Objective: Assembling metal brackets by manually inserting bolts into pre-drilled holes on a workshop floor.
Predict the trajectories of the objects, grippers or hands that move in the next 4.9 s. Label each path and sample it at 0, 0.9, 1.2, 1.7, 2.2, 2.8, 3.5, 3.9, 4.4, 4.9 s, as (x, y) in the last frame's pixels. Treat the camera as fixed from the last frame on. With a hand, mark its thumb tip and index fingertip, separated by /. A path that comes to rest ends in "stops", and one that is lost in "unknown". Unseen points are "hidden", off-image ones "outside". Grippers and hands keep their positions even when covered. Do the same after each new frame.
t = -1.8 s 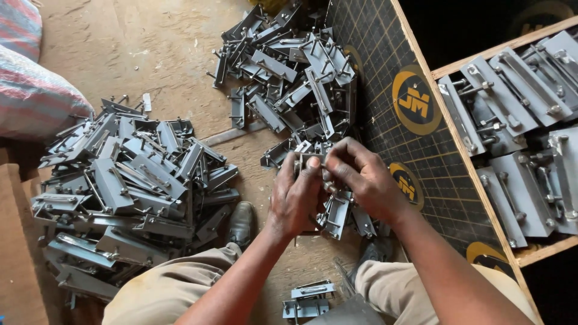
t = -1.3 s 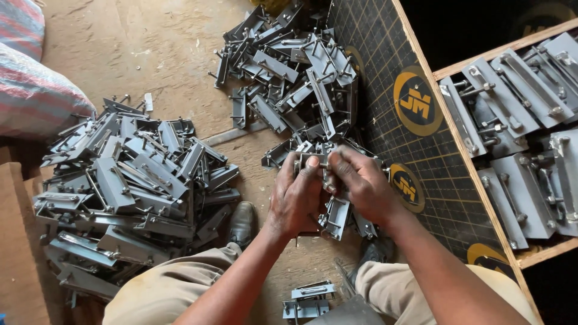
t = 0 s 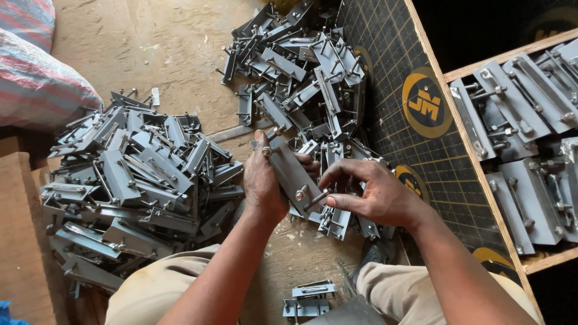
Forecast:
gray angle bracket with bolts: (292, 176) (290, 178) (290, 179) (289, 177) (289, 178) (293, 180) (288, 178) (292, 179) (292, 164) (289, 172)
left hand: (256, 131)/(284, 148) (253, 135)/(278, 146) (253, 137)/(277, 146) (251, 134)/(277, 145) (251, 138)/(274, 142) (253, 139)/(277, 145) (252, 140)/(277, 144) (254, 141)/(285, 152) (269, 139)/(287, 129) (265, 148)/(291, 147)
right hand: (322, 201)/(322, 193) (318, 192)/(329, 199) (319, 188)/(334, 203) (315, 201)/(324, 195) (316, 194)/(320, 195) (320, 199)/(324, 195) (311, 196)/(324, 202) (322, 167)/(328, 193) (310, 187)/(311, 171) (308, 184)/(297, 175)

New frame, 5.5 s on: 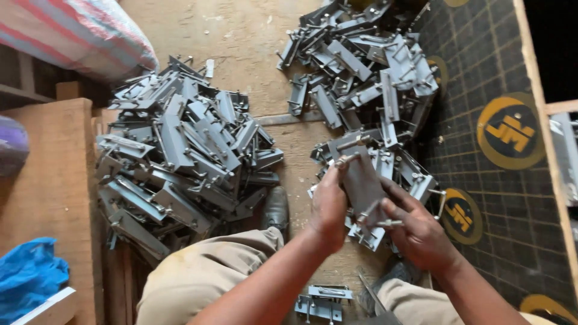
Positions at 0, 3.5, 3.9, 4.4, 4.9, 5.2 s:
short gray bracket with bolts: hidden (251, 75) (229, 76) (217, 90) stops
left hand: (339, 158)/(361, 169) (188, 102)/(168, 88) (189, 100)/(168, 87) (189, 103)/(170, 91) stops
right hand: (387, 217)/(373, 193) (262, 92)/(255, 61) (224, 75)/(228, 76) (214, 78)/(225, 88) (293, 59)/(324, 59) (290, 66)/(310, 66)

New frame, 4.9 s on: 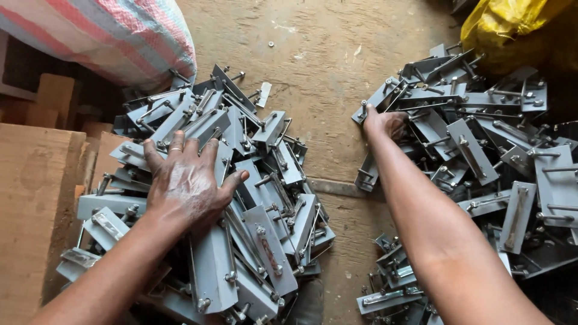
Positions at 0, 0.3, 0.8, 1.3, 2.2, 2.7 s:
long gray bracket with bolts: (377, 101) (377, 101) (471, 139) (515, 235) hidden hidden
narrow gray bracket with bolts: (368, 172) (368, 172) (368, 172) (368, 172) (371, 174) (396, 207)
left hand: (245, 172)/(215, 140) (245, 172)/(214, 143) (244, 174)/(212, 145) (243, 174)/(209, 152) (247, 171)/(212, 156) (247, 175)/(214, 159)
right hand: (370, 105)/(410, 116) (368, 115)/(393, 122) (459, 167)/(476, 162) (467, 254)/(449, 252) (364, 179)/(363, 179) (379, 218)/(396, 207)

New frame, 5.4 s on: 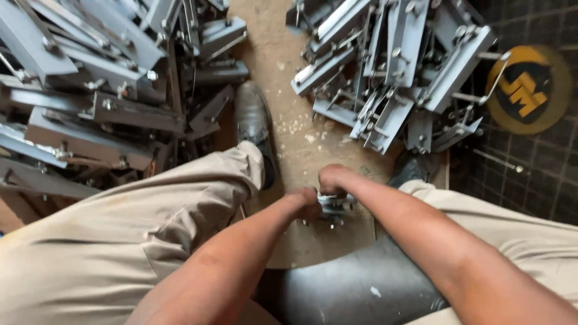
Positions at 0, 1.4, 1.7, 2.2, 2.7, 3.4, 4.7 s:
gray angle bracket with bolts: hidden (361, 80) (438, 35) hidden outside hidden (543, 82)
left hand: (326, 211)/(317, 207) outside unknown
right hand: (321, 192)/(324, 186) (339, 85)/(341, 99) (435, 33)/(425, 28) unknown

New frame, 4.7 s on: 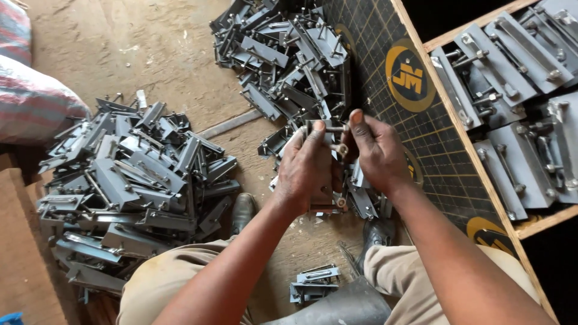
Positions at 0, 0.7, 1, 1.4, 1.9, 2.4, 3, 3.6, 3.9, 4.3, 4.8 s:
gray angle bracket with bolts: (321, 167) (323, 167) (320, 171) (322, 172) (320, 170) (318, 171) (326, 181) (322, 173) stops
left hand: (321, 122)/(331, 142) (319, 118)/(330, 137) (321, 127)/(333, 151) (322, 130)/(332, 154) (316, 128)/(328, 154) (320, 130)/(335, 155) (328, 133)/(347, 162) (320, 125)/(333, 153) stops
right hand: (354, 116)/(341, 137) (339, 129)/(339, 119) (348, 129)/(343, 148) (353, 125)/(344, 155) (339, 131)/(338, 137) (327, 147)/(333, 112) (332, 149)/(330, 134) (346, 129)/(346, 141) (338, 139)/(339, 139) (337, 134)/(338, 142) (329, 139)/(335, 132)

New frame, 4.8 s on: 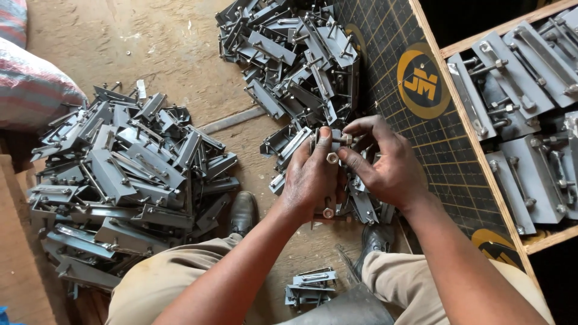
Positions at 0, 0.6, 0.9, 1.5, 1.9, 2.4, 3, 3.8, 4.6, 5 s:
gray angle bracket with bolts: (329, 174) (330, 177) (331, 177) (334, 178) (332, 178) (294, 159) (287, 153) (286, 153) (287, 159) (286, 158)
left hand: (328, 126)/(341, 155) (334, 132)/(342, 160) (334, 127)/(344, 159) (339, 132)/(348, 162) (340, 131)/(348, 163) (269, 111)/(282, 128) (257, 109)/(277, 127) (255, 112)/(280, 124) (253, 122)/(276, 134) (254, 121)/(278, 135)
right hand: (341, 142)/(346, 135) (341, 140)/(344, 147) (347, 139)/(349, 149) (348, 139)/(349, 151) (344, 141)/(348, 151) (325, 184)/(331, 176) (318, 170)/(322, 177) (316, 176)/(320, 178) (326, 169)/(325, 169) (324, 169)/(325, 182)

